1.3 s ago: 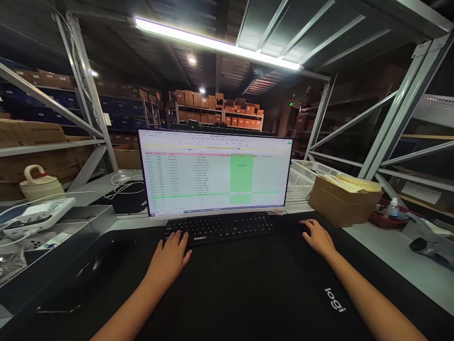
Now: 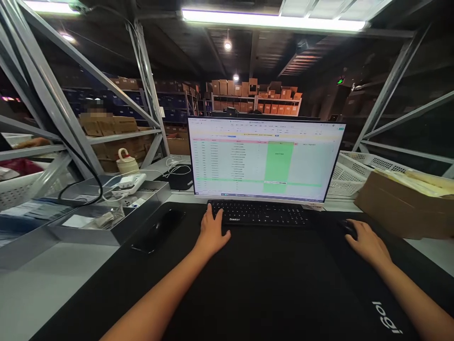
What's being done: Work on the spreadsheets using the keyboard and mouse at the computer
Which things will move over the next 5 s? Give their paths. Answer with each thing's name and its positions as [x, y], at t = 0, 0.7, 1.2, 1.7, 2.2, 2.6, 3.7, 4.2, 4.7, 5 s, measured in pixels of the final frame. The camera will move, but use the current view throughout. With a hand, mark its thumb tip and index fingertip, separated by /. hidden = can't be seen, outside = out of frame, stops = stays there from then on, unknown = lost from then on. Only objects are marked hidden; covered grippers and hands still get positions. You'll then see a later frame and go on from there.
left hand: [226, 230]/[221, 210] [225, 229]/[224, 215] [226, 230]/[224, 215] [226, 229]/[224, 214] [227, 230]/[225, 215] [228, 231]/[225, 215] [228, 231]/[226, 210] [229, 232]/[230, 215] stops

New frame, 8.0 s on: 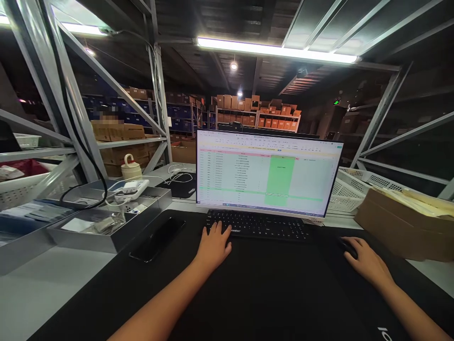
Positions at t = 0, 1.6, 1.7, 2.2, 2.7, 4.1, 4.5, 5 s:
left hand: [227, 242]/[229, 226] [227, 242]/[230, 226] [227, 242]/[229, 226] [227, 242]/[230, 226] [227, 242]/[229, 226] [228, 243]/[229, 226] [227, 242]/[220, 220] [229, 243]/[226, 226]

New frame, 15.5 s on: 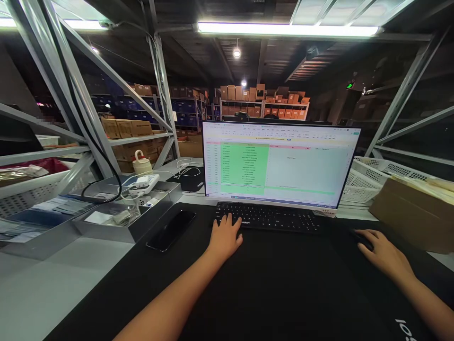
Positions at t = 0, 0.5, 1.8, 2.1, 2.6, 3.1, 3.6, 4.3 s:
left hand: [239, 234]/[240, 218] [238, 233]/[230, 212] [236, 232]/[234, 216] [236, 232]/[234, 216] [236, 232]/[235, 216] [238, 233]/[235, 217] [239, 233]/[235, 216] [238, 234]/[239, 218]

